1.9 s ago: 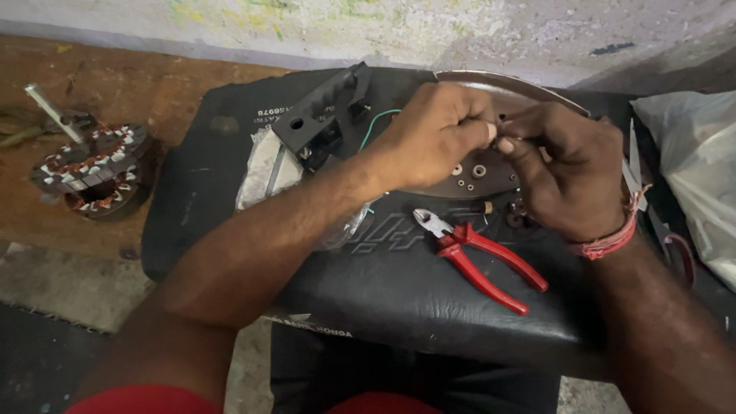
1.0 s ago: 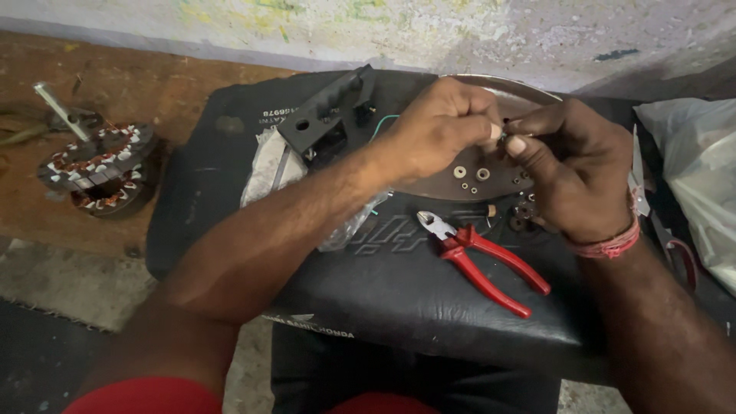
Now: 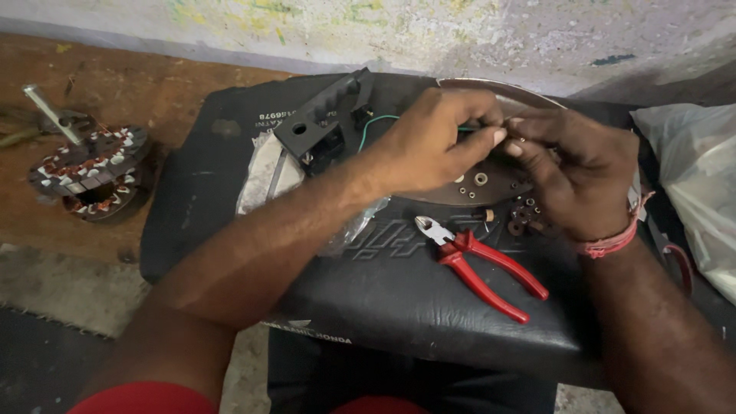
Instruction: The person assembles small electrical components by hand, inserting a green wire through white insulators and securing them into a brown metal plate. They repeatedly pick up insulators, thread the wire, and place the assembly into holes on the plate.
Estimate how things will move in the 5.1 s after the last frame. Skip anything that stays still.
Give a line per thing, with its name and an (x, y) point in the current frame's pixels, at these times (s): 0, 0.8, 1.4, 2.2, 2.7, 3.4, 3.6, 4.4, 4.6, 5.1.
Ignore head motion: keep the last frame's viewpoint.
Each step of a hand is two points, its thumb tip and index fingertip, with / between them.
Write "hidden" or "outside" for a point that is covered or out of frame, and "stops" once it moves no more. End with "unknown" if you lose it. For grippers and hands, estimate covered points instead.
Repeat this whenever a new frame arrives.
white ceramic insulator: (480, 179) (480, 179) (480, 179) (480, 179) (480, 179) (480, 179) (480, 179) (480, 179) (480, 179) (498, 164)
left hand: (497, 137)/(491, 132) (493, 144)/(490, 124) (488, 147)/(490, 125) (487, 155)/(494, 130) (497, 131)/(501, 111) (496, 129)/(487, 126) (492, 134)/(481, 126) (482, 126)/(485, 131) (470, 115)/(477, 117) (469, 114)/(474, 120)
right hand: (513, 138)/(515, 132) (504, 152)/(511, 148) (506, 150)/(505, 147) (509, 140)/(504, 146) (511, 138)/(513, 140) (501, 142)/(509, 135) (493, 151)/(501, 137) (511, 132)/(517, 128) (504, 146)/(514, 129) (490, 197)/(479, 179)

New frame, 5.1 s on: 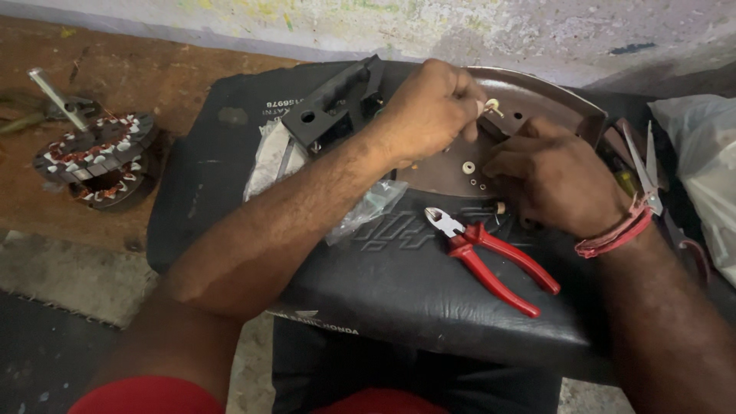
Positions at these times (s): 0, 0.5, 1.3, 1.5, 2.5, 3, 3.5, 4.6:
white ceramic insulator: (509, 154) (529, 137) (518, 127) (514, 121) hidden hidden hidden (488, 76)
left hand: (479, 103)/(483, 109) (478, 104)/(482, 110) (489, 112)/(494, 112) (491, 116)/(496, 115) (511, 135)/(497, 134) (514, 136)/(517, 118) (512, 135)/(503, 136) (489, 86)/(487, 76)
right hand: (498, 188)/(487, 170) (536, 142)/(532, 119) (516, 131)/(539, 118) (515, 127)/(534, 116) (512, 130)/(527, 127) (515, 133)/(533, 123) (504, 135)/(527, 124) (531, 163)/(548, 80)

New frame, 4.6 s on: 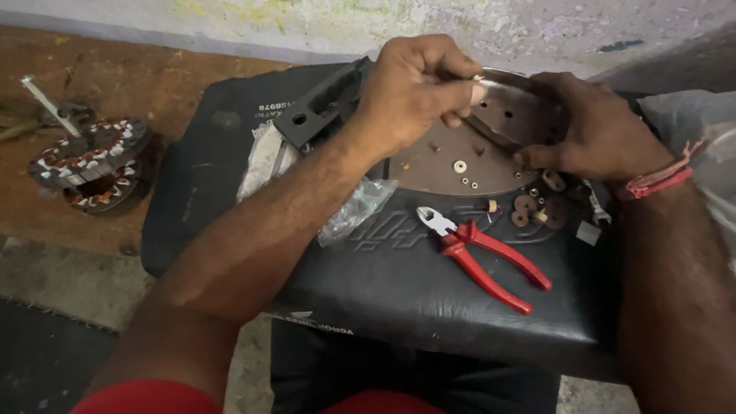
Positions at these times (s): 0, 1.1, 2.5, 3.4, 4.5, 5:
brown metal iron cover plate: (517, 115) (569, 80) (552, 108) (567, 108) stops
green wire: hidden (379, 130) (414, 188) (405, 105) (446, 164) (430, 184)
white ceramic insulator: (478, 79) (524, 117) (497, 121) (510, 136) hidden (492, 177)
white ceramic insulator: (460, 166) (460, 166) (460, 166) (460, 166) hidden (509, 125)
left hand: (480, 88)/(478, 79) (517, 133)/(510, 113) (489, 126)/(479, 117) (504, 133)/(494, 127) (473, 91)/(480, 82) (482, 91)/(484, 89)
right hand: (525, 164)/(540, 82) (657, 92)/(569, 58) (561, 171)/(600, 66) (509, 148)/(521, 132) (483, 183)/(464, 171) (508, 129)/(517, 109)

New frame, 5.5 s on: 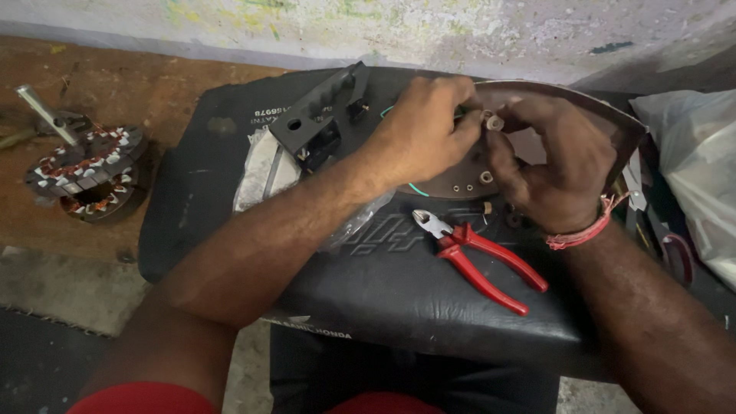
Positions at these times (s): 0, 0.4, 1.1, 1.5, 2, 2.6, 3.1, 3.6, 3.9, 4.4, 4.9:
brown metal iron cover plate: (558, 113) (558, 113) (558, 113) (558, 113) (558, 113) (558, 113) (536, 125) (564, 82) (588, 69) (576, 81) (574, 80)
green wire: (388, 112) (384, 112) (378, 122) (378, 122) (374, 123) (377, 124) (426, 184) (426, 185) (417, 192) (383, 120) (396, 105)
white ceramic insulator: (493, 123) (492, 123) (500, 113) (512, 111) (508, 111) (496, 120) (484, 97) (488, 97) (490, 92) (504, 108) (511, 119)
left hand: (477, 116)/(474, 105) (476, 114)/(471, 111) (482, 121)/(483, 113) (488, 124)/(494, 119) (493, 129)/(500, 110) (493, 128)/(489, 121) (482, 101)/(482, 99) (483, 102)/(487, 94) (486, 102)/(488, 93) (498, 116)/(500, 107) (502, 129)/(510, 115)
right hand: (497, 127)/(515, 112) (493, 126)/(510, 113) (504, 118)/(517, 113) (517, 118)/(527, 116) (515, 118)/(524, 121) (492, 133)/(509, 122) (543, 195)/(573, 89) (556, 155)/(603, 55) (642, 119)/(584, 76) (617, 136)/(562, 79) (613, 133)/(558, 94)

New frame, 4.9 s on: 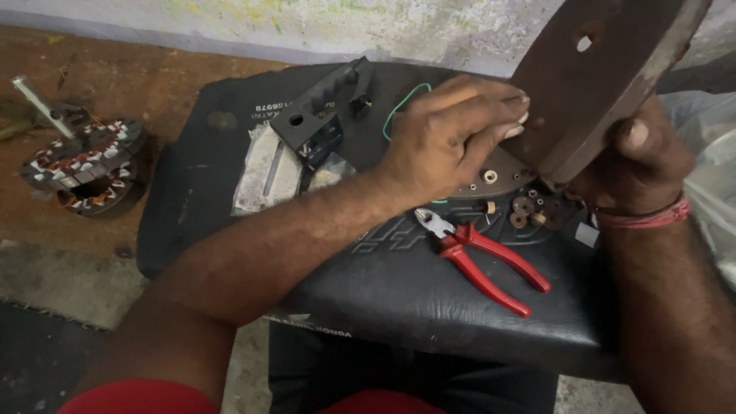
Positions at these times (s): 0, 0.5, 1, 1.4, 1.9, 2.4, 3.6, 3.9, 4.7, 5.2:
brown metal iron cover plate: (598, 76) (599, 76) (610, 67) (590, 69) (559, 63) (542, 75) (520, 88) (513, 96) (529, 94) (530, 95)
green wire: (403, 101) (403, 99) (408, 99) (404, 101) (441, 186) (440, 172) (431, 173) (432, 173) stops
white ceramic insulator: (490, 176) (490, 176) (490, 176) (490, 176) (490, 176) (490, 176) (522, 136) (530, 125) (491, 122) (489, 120)
white ceramic insulator: (523, 116) (523, 115) (537, 100) hidden hidden hidden hidden hidden hidden hidden
left hand: (514, 127)/(523, 112) (512, 123)/(511, 110) (521, 172)/(528, 102) (516, 156)/(515, 99) (488, 110)/(487, 83) (466, 99)/(469, 117) (461, 89)/(464, 105) (470, 94)/(475, 111) (487, 97)/(486, 112) (488, 97)/(495, 106)
right hand: (634, 132)/(574, 91) (639, 132)/(582, 88) (654, 118)/(600, 71) (634, 113)/(576, 69) (549, 98)/(581, 66) (545, 121)/(559, 117) (495, 189)/(485, 174) (532, 135)/(536, 119) (494, 134)/(505, 112) (496, 122)/(518, 112)

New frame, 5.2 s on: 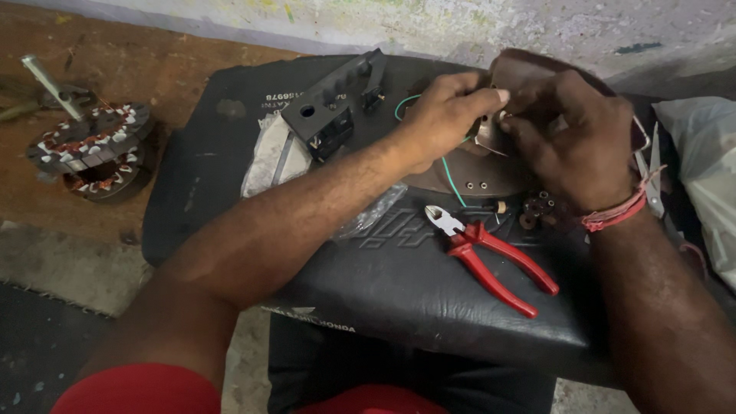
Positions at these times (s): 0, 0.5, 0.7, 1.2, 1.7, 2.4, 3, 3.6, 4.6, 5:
brown metal iron cover plate: (546, 92) (547, 92) (545, 94) (548, 89) (562, 92) (565, 100) (566, 96) (542, 36) (525, 63) (525, 62)
green wire: (446, 168) (447, 169) (447, 170) (450, 168) (450, 176) (455, 182) (453, 176) (423, 112) (429, 123) (430, 110)
white ceramic insulator: (504, 116) (505, 118) (504, 120) hidden hidden hidden hidden (465, 46) (467, 73) (467, 72)
small clear plastic bag of parts: (373, 213) (373, 213) (373, 213) (373, 213) (373, 213) (373, 213) (373, 213) (373, 213) (391, 182) (389, 176)
left hand: (502, 94)/(508, 104) (500, 91)/(502, 105) (504, 94)/(505, 107) (516, 87)/(517, 95) (508, 75)/(491, 90) (501, 81)/(497, 81) (499, 76)/(496, 77) (446, 3)/(447, 28) (455, 30)/(462, 36) (458, 25)/(463, 33)
right hand: (510, 119)/(533, 110) (520, 121)/(527, 110) (513, 123)/(523, 117) (520, 116)/(526, 110) (516, 115)/(527, 108) (506, 118)/(525, 115) (509, 114)/(525, 115) (413, 243)/(412, 221) (430, 186)/(422, 146) (409, 202)/(407, 184)

